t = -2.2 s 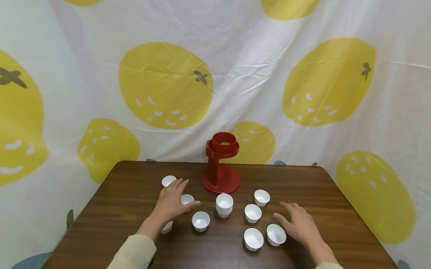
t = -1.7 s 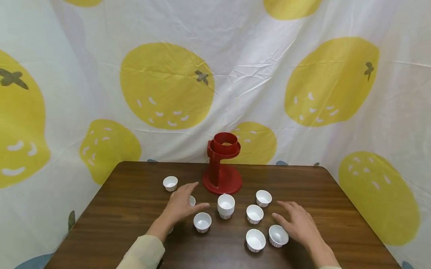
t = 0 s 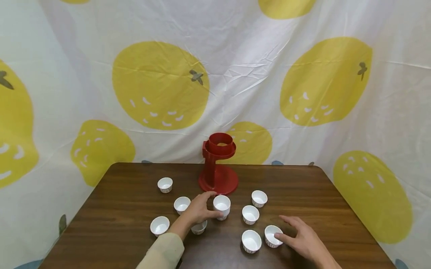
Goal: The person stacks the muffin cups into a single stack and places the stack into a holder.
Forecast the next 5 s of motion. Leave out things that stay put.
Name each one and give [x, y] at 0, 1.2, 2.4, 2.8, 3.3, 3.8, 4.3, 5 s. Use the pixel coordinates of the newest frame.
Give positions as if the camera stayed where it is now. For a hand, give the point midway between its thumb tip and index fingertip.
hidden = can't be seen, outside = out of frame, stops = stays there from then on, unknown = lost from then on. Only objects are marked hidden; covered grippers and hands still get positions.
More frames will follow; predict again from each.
white paper muffin cup: [273, 236] [273, 236] [274, 229] [271, 225] [265, 218] [257, 210] [248, 205] [237, 200]
right hand: [276, 219] [272, 230] [271, 221] [269, 218] [263, 211] [256, 204] [247, 201] [236, 196]

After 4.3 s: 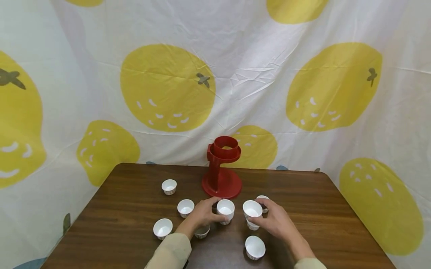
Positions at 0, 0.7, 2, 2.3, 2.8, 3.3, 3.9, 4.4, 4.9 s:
white paper muffin cup: [253, 210] [241, 204] [226, 204] [226, 205] [226, 207] stops
right hand: [251, 206] [240, 200] [227, 199] [226, 200] [227, 201] [227, 201] [231, 202] [237, 202] [250, 199]

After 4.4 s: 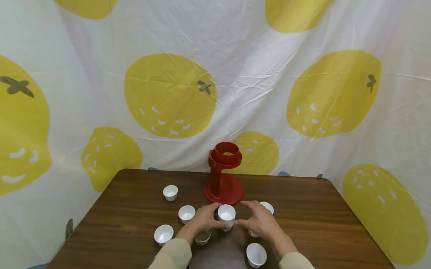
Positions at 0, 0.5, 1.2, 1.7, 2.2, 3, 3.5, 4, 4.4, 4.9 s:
white paper muffin cup: [254, 231] [254, 231] [254, 231] [254, 231] [254, 231] [255, 227] [256, 226] [254, 223] [252, 219] [246, 216]
right hand: [239, 207] [251, 204] [261, 212] [259, 217] [257, 219] [256, 220] [256, 219] [255, 216] [252, 213] [246, 209]

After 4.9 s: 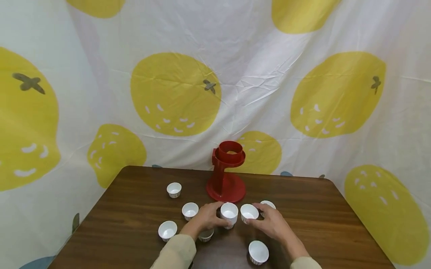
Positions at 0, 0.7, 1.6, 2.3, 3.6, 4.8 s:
white paper muffin cup: [249, 214] [246, 208] [238, 201] [232, 202] [230, 211] [229, 212]
right hand: [249, 208] [246, 203] [239, 197] [232, 198] [232, 204] [237, 207]

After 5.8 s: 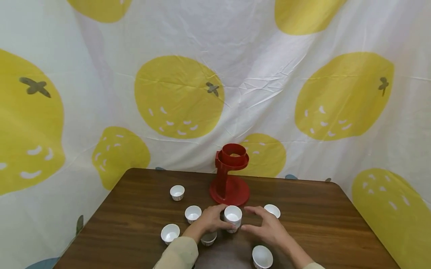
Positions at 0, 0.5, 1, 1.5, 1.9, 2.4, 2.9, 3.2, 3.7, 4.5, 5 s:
white paper muffin cup: [263, 258] [263, 258] [263, 258] [263, 258] [263, 258] [263, 258] [261, 258] [260, 257] [259, 252] [256, 239] [254, 232]
right hand: [245, 213] [250, 221] [257, 227] [262, 239] [264, 247] [264, 249] [262, 250] [261, 249] [259, 245] [255, 232] [253, 225]

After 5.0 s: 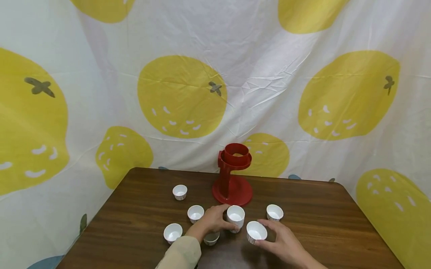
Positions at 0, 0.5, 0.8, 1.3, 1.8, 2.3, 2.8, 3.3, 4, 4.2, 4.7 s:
white paper muffin cup: [257, 232] [252, 224] [252, 220] [250, 212] [246, 208] [238, 202] [236, 205] [236, 208] [236, 211] stops
right hand: [256, 226] [252, 218] [251, 215] [249, 207] [246, 202] [239, 198] [236, 200] [237, 203] [236, 206] stops

